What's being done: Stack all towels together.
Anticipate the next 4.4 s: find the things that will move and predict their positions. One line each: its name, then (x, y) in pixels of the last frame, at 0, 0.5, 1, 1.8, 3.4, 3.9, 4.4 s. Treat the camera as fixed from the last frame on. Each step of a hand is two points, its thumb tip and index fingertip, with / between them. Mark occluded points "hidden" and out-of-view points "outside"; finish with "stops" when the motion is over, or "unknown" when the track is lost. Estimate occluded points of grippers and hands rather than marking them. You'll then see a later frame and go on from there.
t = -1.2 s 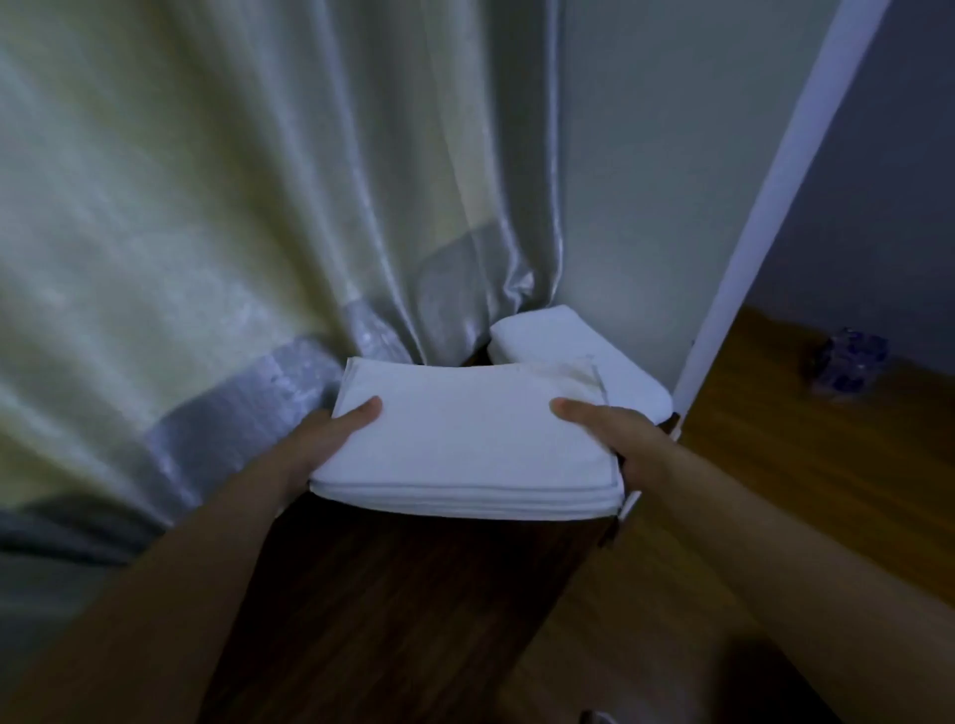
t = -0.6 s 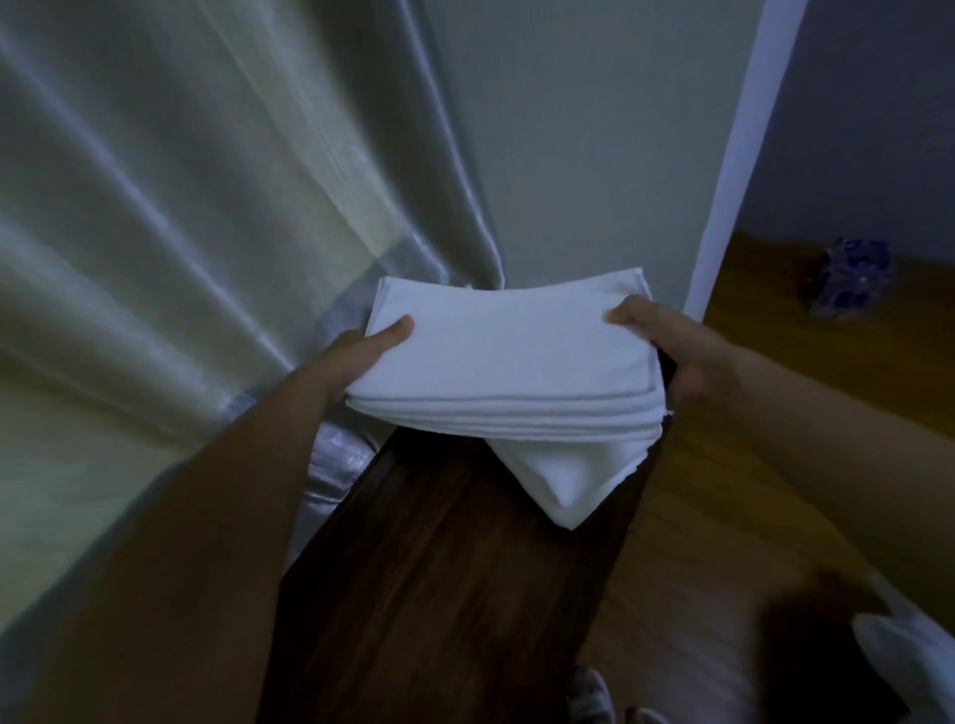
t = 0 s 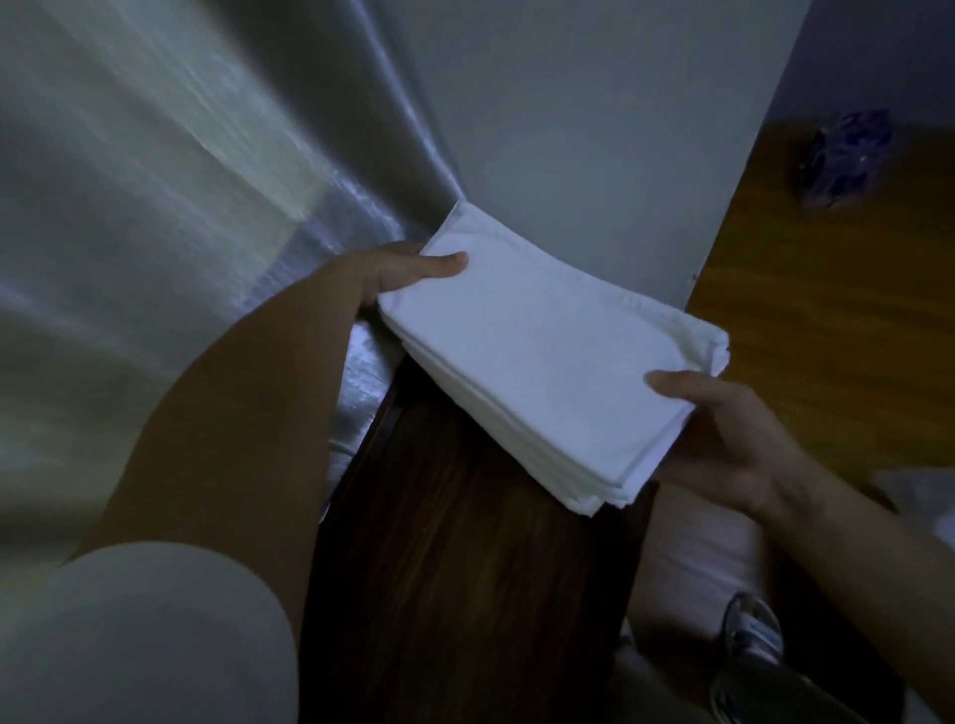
left hand: (468, 260)/(460, 276) (474, 254)/(463, 278) (479, 263)/(470, 282) (483, 268)/(448, 273) (548, 428)/(563, 400) (514, 431)/(539, 406) (470, 378)/(468, 383)
right hand: (640, 389)/(613, 372) (630, 385)/(609, 374) (626, 396)/(617, 379) (676, 371)/(667, 410) (677, 391)/(671, 389) (686, 392)/(668, 388) (422, 395)/(393, 364)

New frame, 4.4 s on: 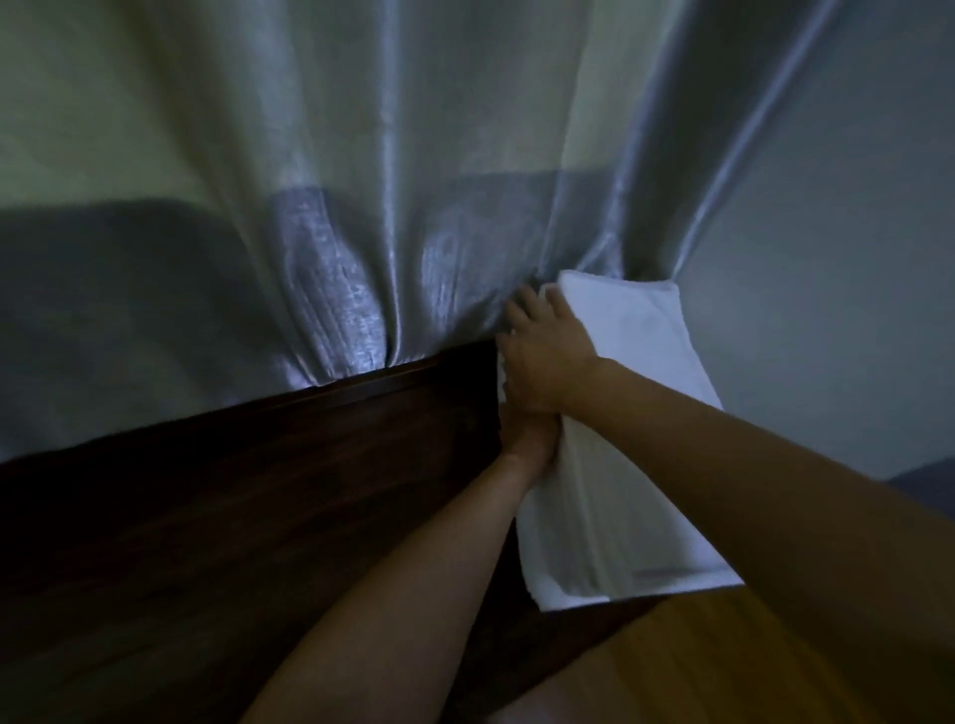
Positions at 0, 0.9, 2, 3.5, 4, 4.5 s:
stack of folded white towels: (642, 440) (646, 443) (649, 448) (649, 424) (662, 420) (676, 416)
left hand: (532, 403)/(519, 407) (536, 347)/(524, 331) (542, 331)/(531, 317) (559, 333)/(595, 358) unknown
right hand: (510, 373)/(507, 330) (521, 297)/(546, 311) (527, 274)/(543, 284) (745, 546)/(729, 550) unknown

